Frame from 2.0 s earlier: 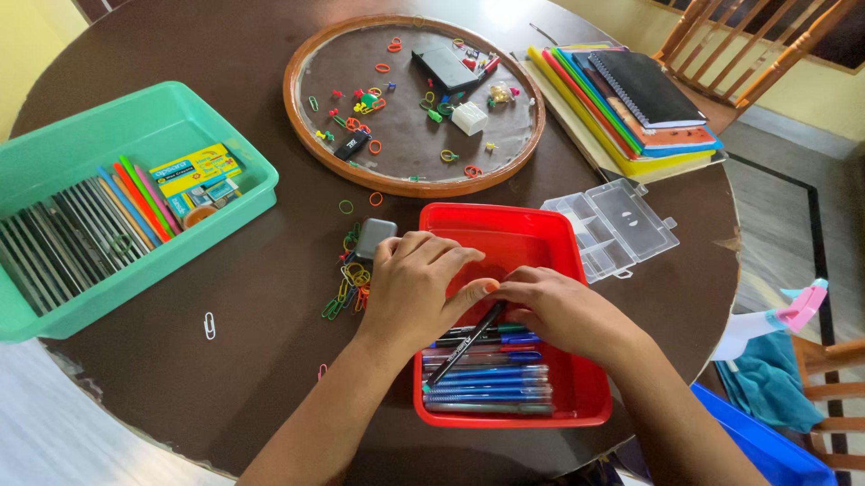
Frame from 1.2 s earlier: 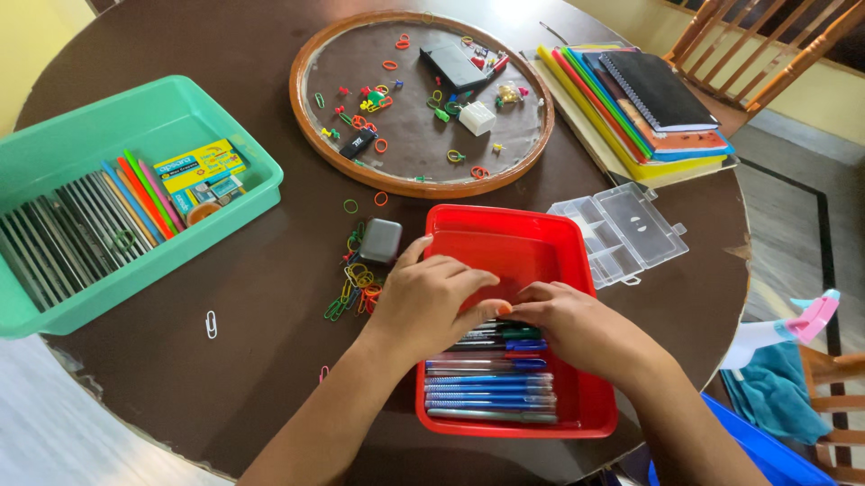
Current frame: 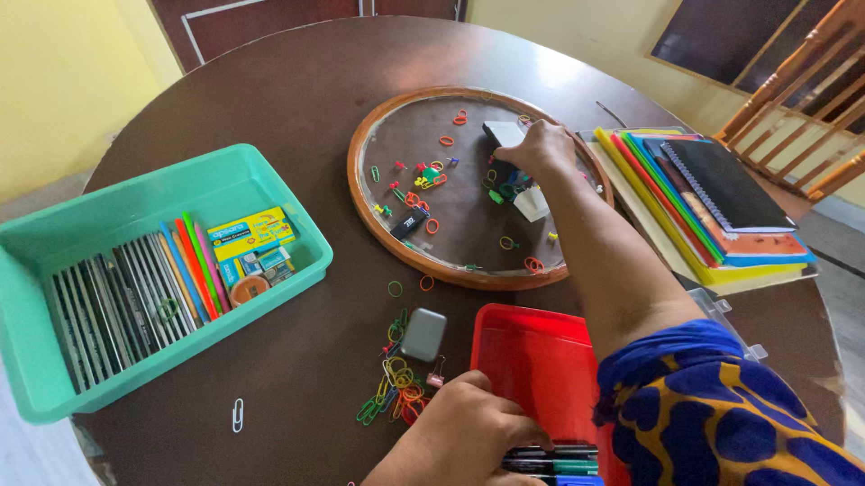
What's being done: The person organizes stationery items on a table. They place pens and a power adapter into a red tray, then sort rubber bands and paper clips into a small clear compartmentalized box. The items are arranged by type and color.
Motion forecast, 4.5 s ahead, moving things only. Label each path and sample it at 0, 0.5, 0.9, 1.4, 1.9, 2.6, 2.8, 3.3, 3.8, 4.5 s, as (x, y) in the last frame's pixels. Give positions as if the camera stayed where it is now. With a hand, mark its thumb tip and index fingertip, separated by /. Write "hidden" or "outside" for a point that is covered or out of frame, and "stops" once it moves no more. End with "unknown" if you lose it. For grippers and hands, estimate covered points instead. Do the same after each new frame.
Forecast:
black power bank marked 10: (507, 136) (524, 256) (558, 373) (533, 355) (527, 351) stops
clear pen with blue cap: hidden (524, 170) (524, 170) (524, 170) (524, 170) (516, 182) (513, 186) (507, 194) (573, 375) (549, 425)
left hand: outside/(540, 444) outside/(545, 451) outside/(542, 454) outside/(537, 458) outside/(535, 452) outside/(536, 448) outside/(534, 452) outside/(533, 456) outside/(515, 456) outside/(511, 462)
right hand: (498, 157)/(534, 151) (565, 312)/(549, 245) (590, 424)/(573, 349) (555, 390)/(541, 362) (551, 371)/(536, 348) (511, 170)/(513, 163) (514, 166)/(523, 153) (528, 235)/(534, 218) (610, 389)/(603, 369) (604, 414)/(581, 399)

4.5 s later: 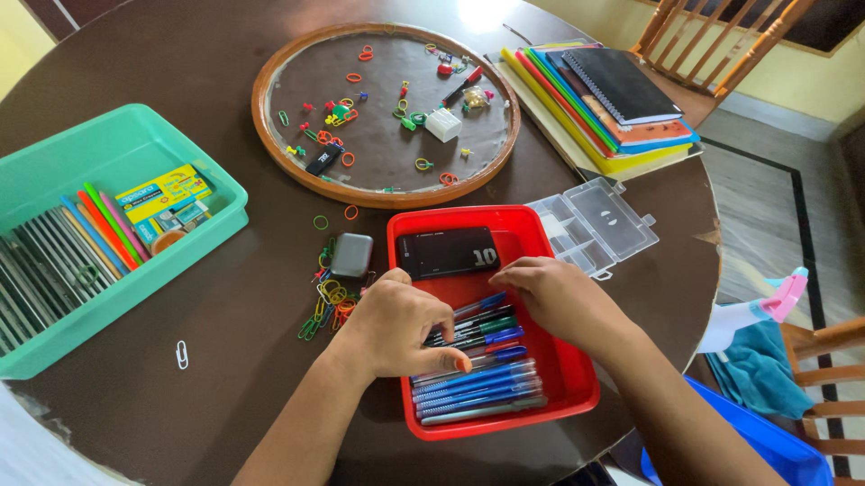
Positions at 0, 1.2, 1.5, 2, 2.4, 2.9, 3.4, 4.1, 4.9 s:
black marker with red cap: (462, 86) (452, 95) (447, 99) (496, 66) (508, 269) (461, 299) (460, 310) (469, 307) (471, 312)
left hand: (467, 384)/(440, 341) (463, 373)/(432, 339) (467, 363)/(434, 340) (467, 377)/(429, 342) (472, 371)/(440, 341) (478, 373)/(445, 335) (480, 360)/(437, 326) (480, 344)/(446, 321) (443, 332)/(456, 305)
right hand: (514, 290)/(495, 282) (460, 98)/(447, 88) (452, 98)/(443, 96) (512, 67)/(515, 52) (519, 272)/(506, 254) (479, 305)/(462, 289) (481, 312)/(469, 304) (514, 312)/(501, 298) (520, 301)/(496, 277)

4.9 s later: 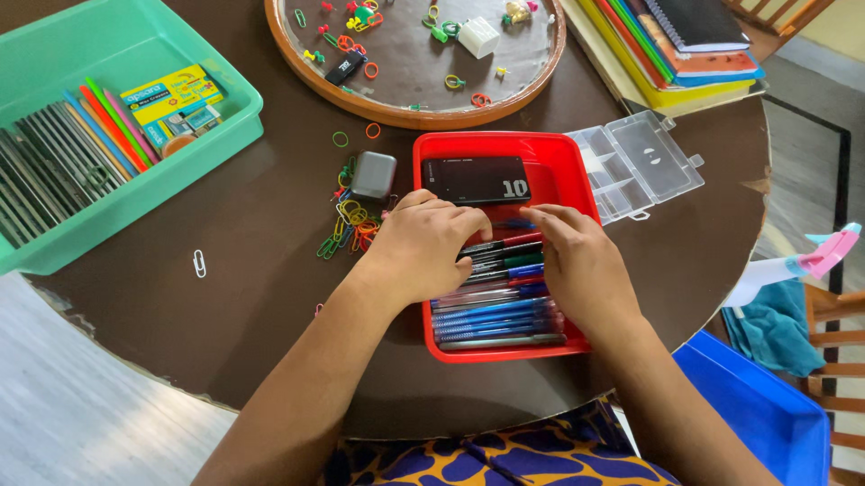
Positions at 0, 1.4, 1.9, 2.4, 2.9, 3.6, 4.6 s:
small gray rounded case: (373, 174) (374, 170) (477, 195) (548, 194) (545, 180) (537, 169) (536, 169)
left hand: (464, 264)/(481, 237) (382, 195)/(357, 149) (470, 224)/(478, 155) (495, 261)/(504, 199) (494, 263)/(495, 234) (492, 263)/(495, 236) (372, 262)/(374, 207)
right hand: (549, 237)/(526, 210) (539, 235)/(515, 212) (507, 248)/(522, 188) (537, 216)/(556, 172) (523, 200)/(554, 173) (533, 200)/(540, 158) (534, 205)/(538, 183)

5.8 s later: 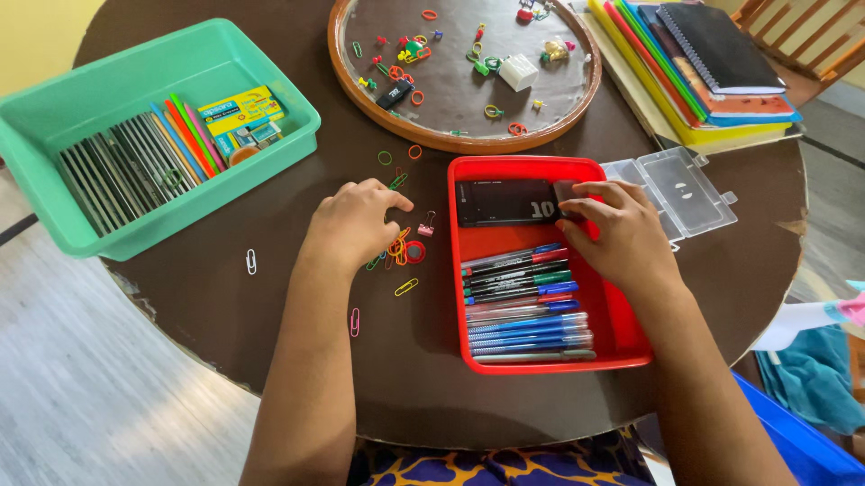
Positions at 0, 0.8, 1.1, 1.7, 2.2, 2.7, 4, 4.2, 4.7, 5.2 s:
red push pin: hidden hidden (331, 326) (331, 326) (331, 326) (331, 326) hidden hidden (420, 142) (479, 111)
left hand: (390, 226)/(406, 208) (363, 183)/(338, 145) (374, 323)/(277, 262) (420, 326)/(355, 260) (433, 271)/(390, 179) (379, 261)/(316, 200) (341, 245)/(353, 227) (348, 238)/(353, 233) (400, 148)/(409, 141) (422, 110)/(430, 101)

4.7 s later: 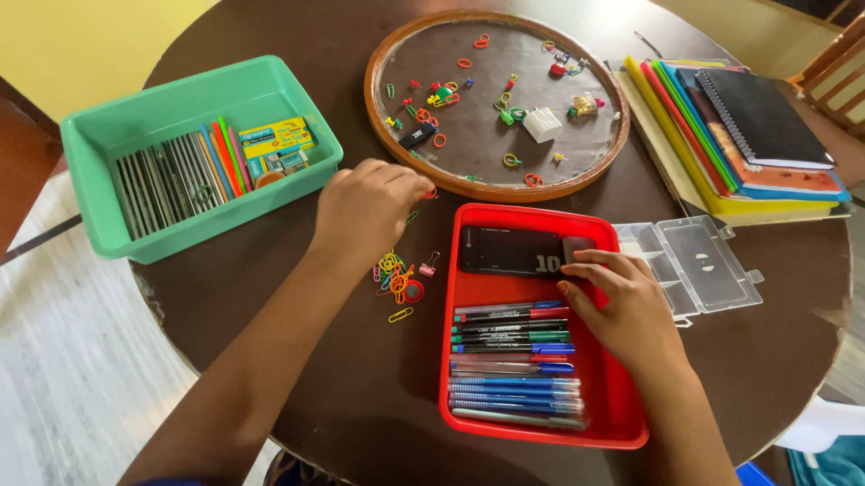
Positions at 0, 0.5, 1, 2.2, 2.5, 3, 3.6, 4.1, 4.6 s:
small black USB stick: (418, 135) (418, 135) (420, 131) (590, 318) (597, 326) (600, 322) stops
white power adapter: (542, 126) (542, 126) (542, 126) (542, 126) (542, 126) (542, 126) (562, 143) (581, 159) (557, 284)
red push pin: (431, 194) (502, 165) stops
left hand: (413, 196)/(423, 191) (444, 159)/(453, 151) (418, 141)/(407, 132) (582, 320)/(584, 294) (588, 332)/(585, 302) (590, 344)/(587, 304) (561, 145)/(556, 106) (575, 175)/(583, 145) (544, 303)/(554, 266)
right hand: (564, 287)/(568, 266) (560, 291)/(563, 271) (562, 290)/(566, 269) (626, 260)/(630, 242) (623, 261)/(626, 244) (623, 260)/(626, 243) (618, 260)/(623, 243) (628, 257)/(638, 235) (644, 268)/(635, 246)

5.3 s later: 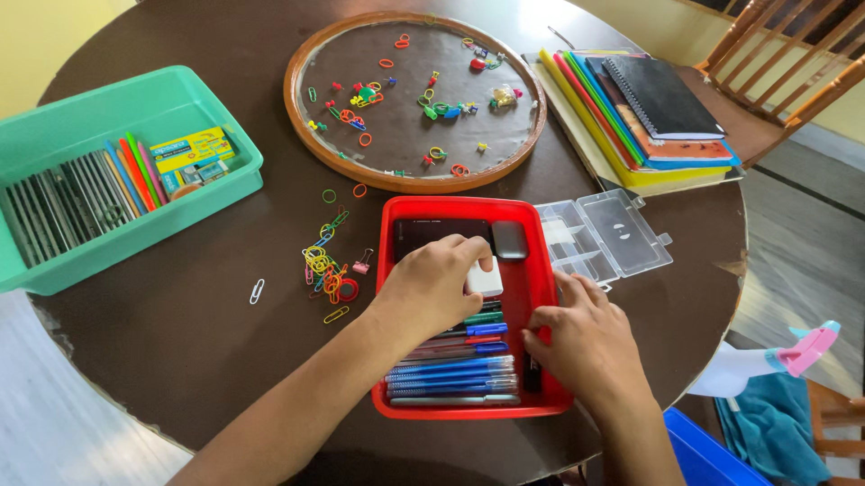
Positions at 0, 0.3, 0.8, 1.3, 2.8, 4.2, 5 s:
white power adapter: (484, 278) (505, 281) (502, 279) (534, 275) (445, 243) stops
left hand: (473, 298)/(480, 269) (505, 283)/(513, 253) (500, 302)/(507, 263) (529, 293)/(530, 260) (457, 259)/(412, 184) (455, 260)/(414, 185) (457, 264)/(420, 186)
right hand: (526, 339)/(530, 322) (524, 340)/(532, 320) (529, 335)/(529, 314) (548, 327)/(557, 307) (431, 403)/(394, 345) (440, 350)/(470, 278) (547, 395)/(547, 334)

